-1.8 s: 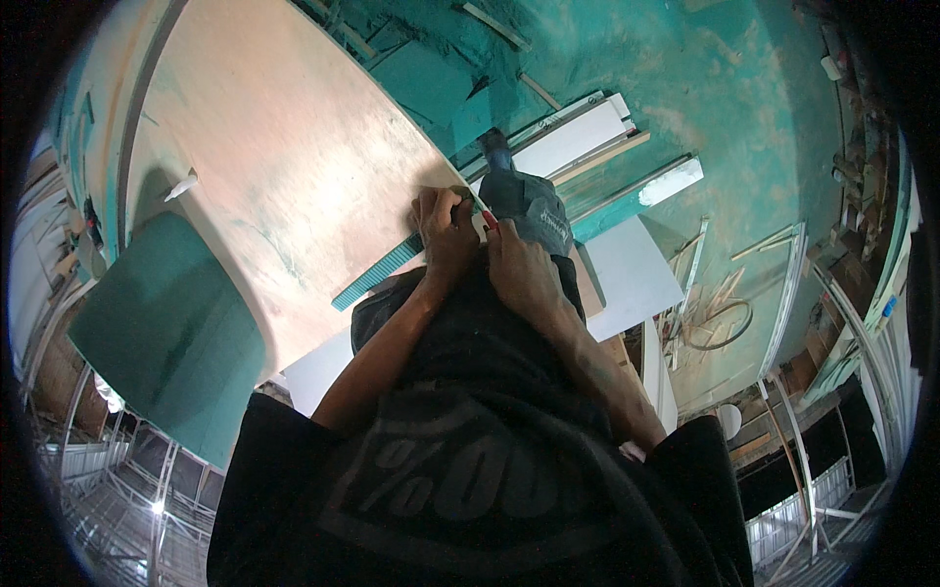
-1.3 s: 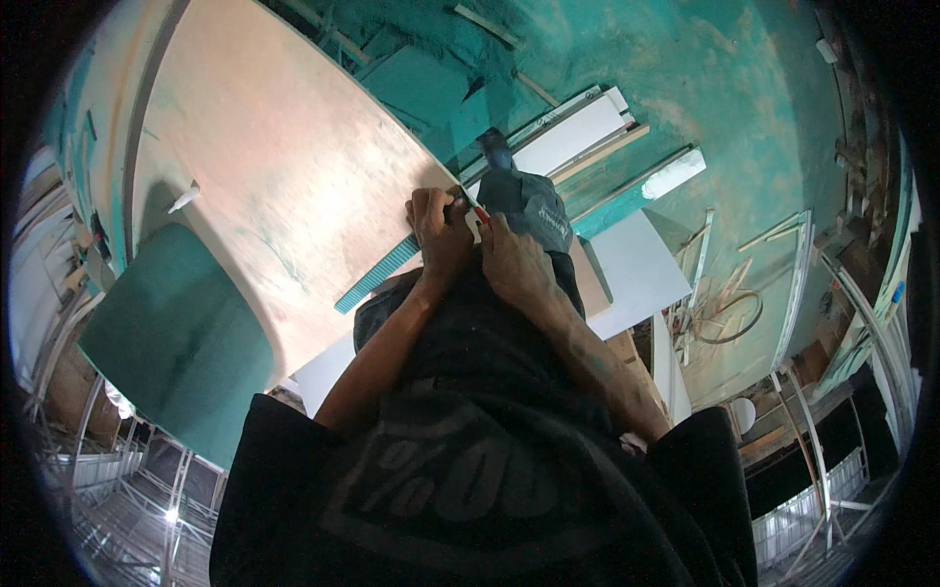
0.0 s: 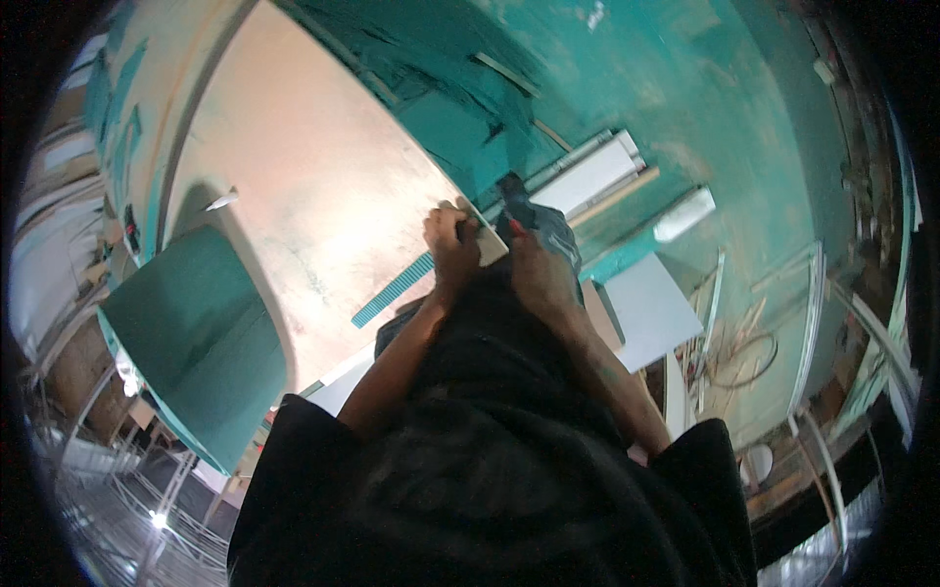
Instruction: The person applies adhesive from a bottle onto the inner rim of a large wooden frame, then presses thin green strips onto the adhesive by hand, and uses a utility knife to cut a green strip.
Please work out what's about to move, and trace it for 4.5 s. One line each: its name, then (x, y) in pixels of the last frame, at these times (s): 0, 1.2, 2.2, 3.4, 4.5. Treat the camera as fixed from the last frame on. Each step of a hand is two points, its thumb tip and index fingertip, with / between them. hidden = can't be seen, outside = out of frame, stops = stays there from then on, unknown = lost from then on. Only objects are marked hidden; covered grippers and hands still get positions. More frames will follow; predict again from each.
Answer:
thin green kerfed strip: (404, 282) (294, 405) (294, 492) (185, 416) (184, 411)
red utility knife: (515, 226) (356, 184) (310, 190) stops
left hand: (471, 220)/(466, 217) (300, 394)/(273, 403) (287, 530)/(285, 530) (202, 442)/(204, 436) (204, 440)/(204, 431)
right hand: (520, 246)/(529, 245) (382, 171)/(369, 156) (312, 451)/(296, 447) (152, 380)/(154, 382) (145, 369)/(151, 376)

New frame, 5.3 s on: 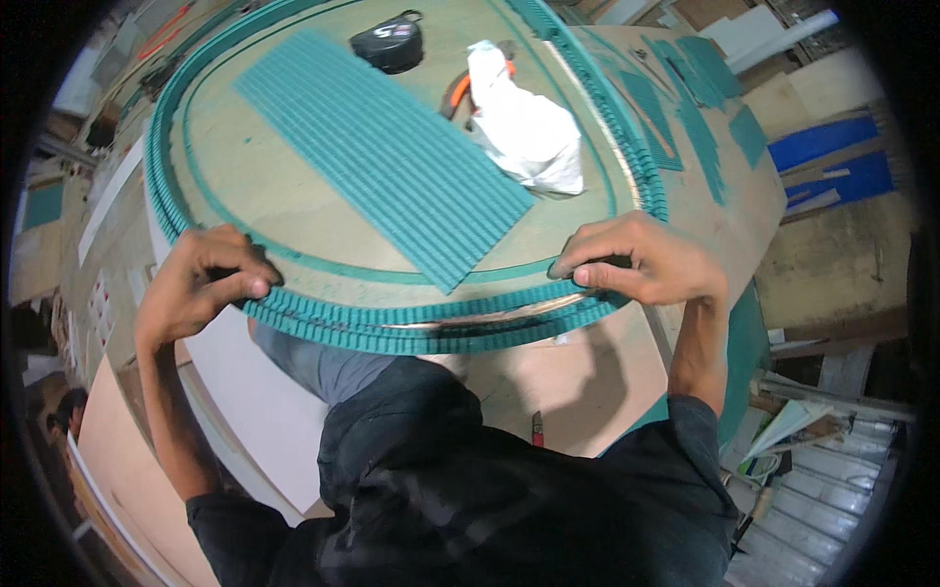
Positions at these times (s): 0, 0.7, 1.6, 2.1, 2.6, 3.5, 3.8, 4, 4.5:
thin green kerfed strip: (419, 313) (441, 304) (375, 256) (424, 220) (480, 232) (431, 212) (416, 207) (414, 213) (426, 221)
left hand: (275, 296)/(271, 281) (278, 323)/(266, 287) (208, 357)/(189, 303) (182, 341)/(172, 293) (144, 302)/(144, 278) (216, 269)/(204, 257) (212, 257)/(205, 249) (214, 257)/(208, 247) (223, 262)/(214, 254)
right hand: (582, 282)/(563, 271) (604, 257)/(586, 232) (667, 198)/(654, 168) (671, 200)/(655, 163) (649, 233)/(646, 193) (603, 211)/(593, 189) (580, 212)/(571, 185) (544, 305)/(521, 290) (539, 322)/(516, 315)

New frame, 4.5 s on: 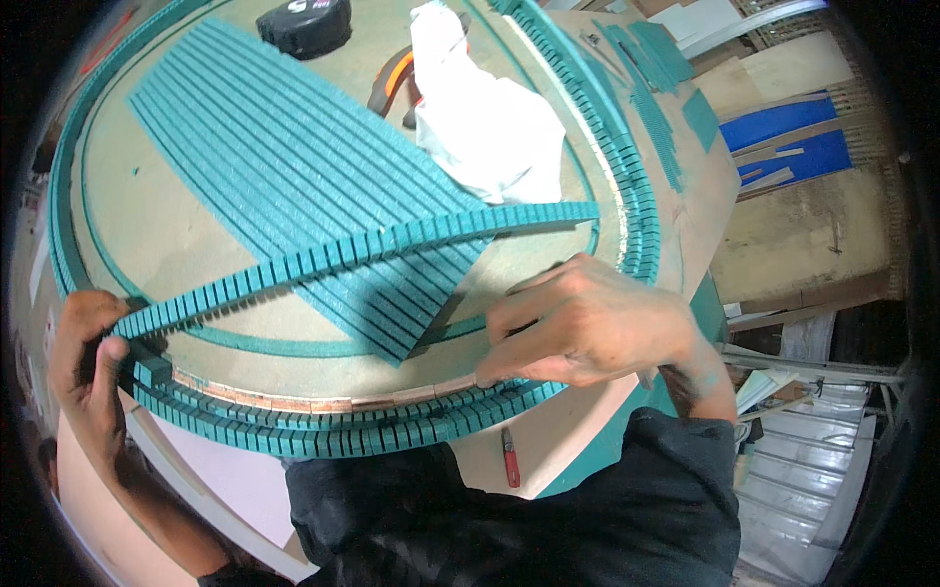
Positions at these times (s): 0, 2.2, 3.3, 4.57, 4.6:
thin green kerfed strip: (360, 248) (316, 276) (357, 352) (310, 409) (307, 408)
left hand: (124, 340)/(117, 326) (78, 356)/(78, 334) (204, 394)/(193, 361) (192, 402)/(184, 373) (190, 400)/(184, 372)
right hand: (520, 381)/(488, 371) (655, 149)/(628, 150) (618, 310)/(612, 275) (523, 412)/(466, 355) (501, 419)/(441, 361)

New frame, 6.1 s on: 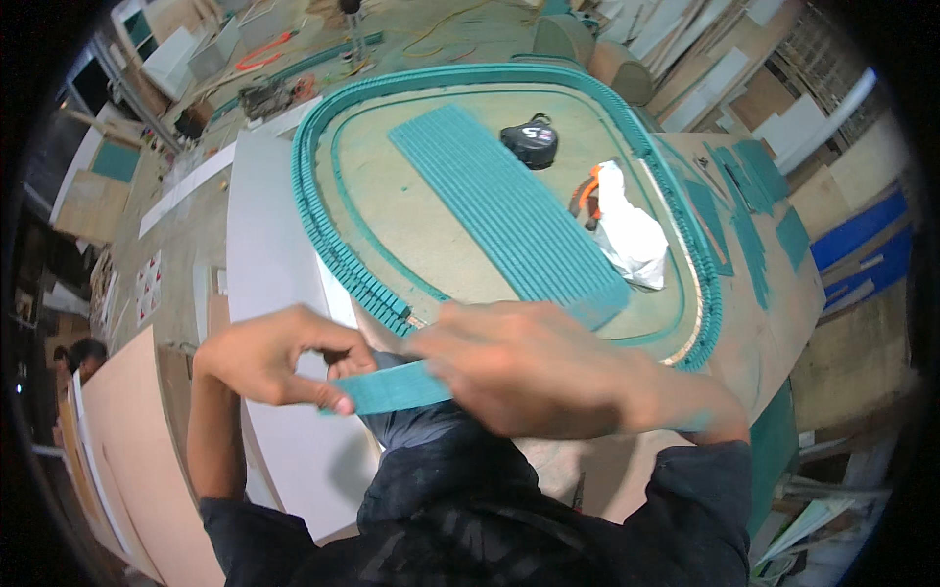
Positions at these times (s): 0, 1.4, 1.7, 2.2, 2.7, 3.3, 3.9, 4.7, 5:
thin green kerfed strip: (419, 383) (449, 314) (441, 300) (452, 294) (480, 282) (485, 276) (479, 276) (477, 286) (479, 294)
white plastic glue bag: (629, 232) (629, 232) (623, 236) (662, 198) (549, 193) (541, 183) (534, 172) (539, 259) (547, 320)
left hand: (351, 414)/(363, 380) (414, 386)/(424, 360) (429, 367)/(430, 344) (442, 348)/(446, 321) (491, 360)/(490, 327) (496, 371)/(489, 333) (490, 374)/(482, 330) (486, 369)/(482, 325) (484, 365)/(482, 324)
right hand: (449, 377)/(430, 358) (522, 278)/(533, 283) (602, 195)/(623, 169) (690, 140)/(670, 131) (499, 161)/(519, 172) (491, 147)/(502, 159) (478, 154)/(499, 155) (492, 246)/(508, 244) (500, 303)/(518, 298)

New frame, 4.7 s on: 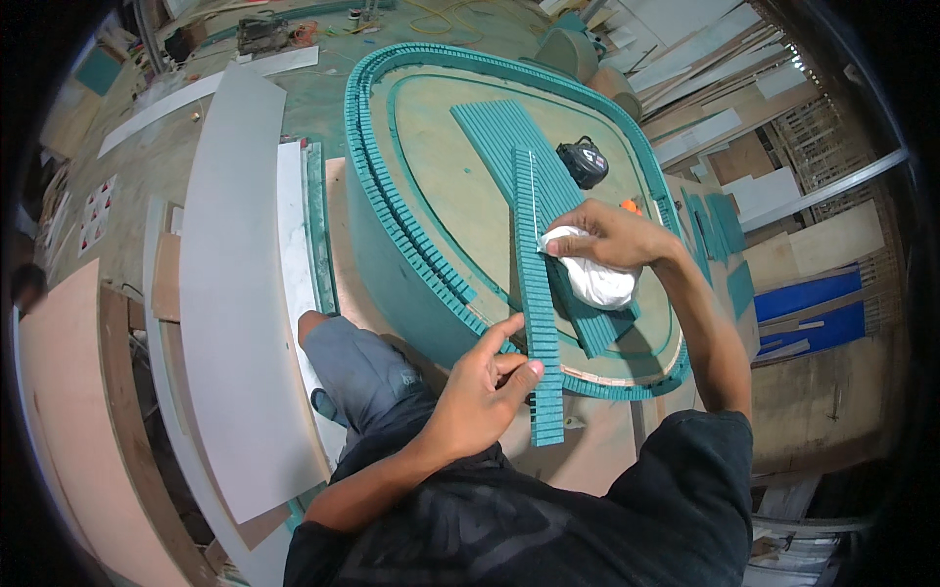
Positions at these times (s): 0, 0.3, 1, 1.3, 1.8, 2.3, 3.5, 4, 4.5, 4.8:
thin green kerfed strip: (535, 286) (537, 294) (543, 301) (540, 301) (527, 291) (464, 299) (612, 353) (602, 365) (597, 371) (589, 372)
white plastic glue bag: (595, 274) (604, 329) (623, 436) (628, 465) (635, 253) (649, 260) stops
left hand: (541, 366)/(524, 323) (541, 363)/(525, 322) (546, 356)/(526, 314) (543, 352)/(517, 310) (526, 357)/(499, 315) (436, 386)/(427, 328) (525, 327)/(543, 320) (506, 343)/(510, 329) (508, 346)/(505, 331) (506, 346)/(494, 333)
right hand: (549, 251)/(550, 250) (560, 307)/(561, 304) (584, 426)/(576, 408) (598, 458)/(583, 440) (626, 227)/(623, 230) (517, 178)/(495, 177) (705, 350)/(694, 337) (690, 361)/(681, 347) (679, 364)/(669, 351) (675, 370)/(665, 358)

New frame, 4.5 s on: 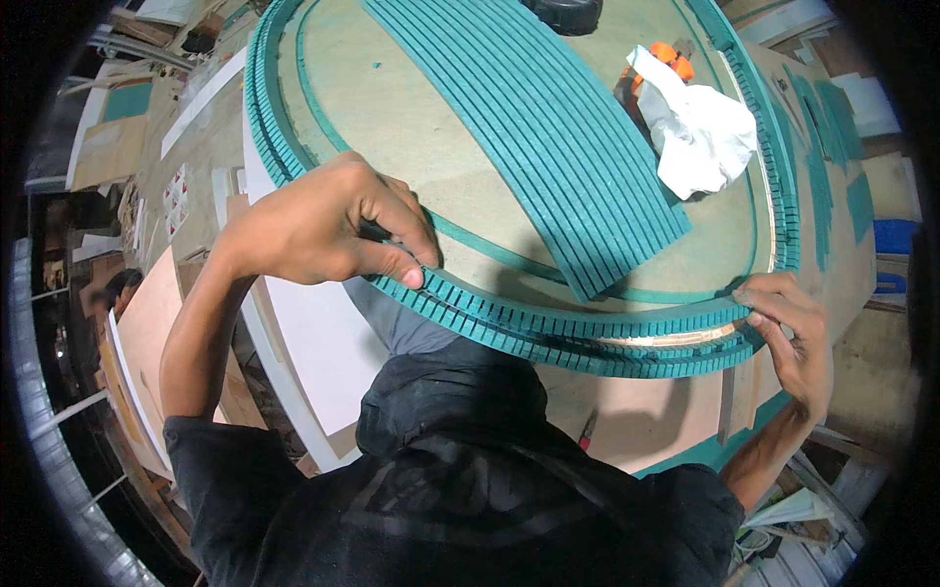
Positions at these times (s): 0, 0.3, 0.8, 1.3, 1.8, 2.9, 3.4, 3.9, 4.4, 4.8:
thin green kerfed strip: (587, 323) (573, 323) (577, 326) (576, 328) (534, 314) (442, 284) (443, 284) (538, 327) (563, 331) (556, 315)
left hand: (418, 289)/(428, 264) (411, 291)/(409, 269) (403, 290)/(405, 269) (399, 288)/(404, 262) (402, 284)/(404, 257) (364, 217)/(384, 199) (386, 262)/(380, 219) (389, 253)/(366, 232) (369, 244)/(339, 226) (377, 237)/(358, 229)
right hand: (756, 317)/(742, 293) (748, 326)/(733, 304) (739, 337)/(727, 315) (739, 347)/(726, 324) (646, 367)/(629, 314) (490, 324)/(468, 284) (492, 314)/(481, 294) (740, 403)/(743, 357) (632, 375)/(656, 362) (632, 350)/(650, 342)

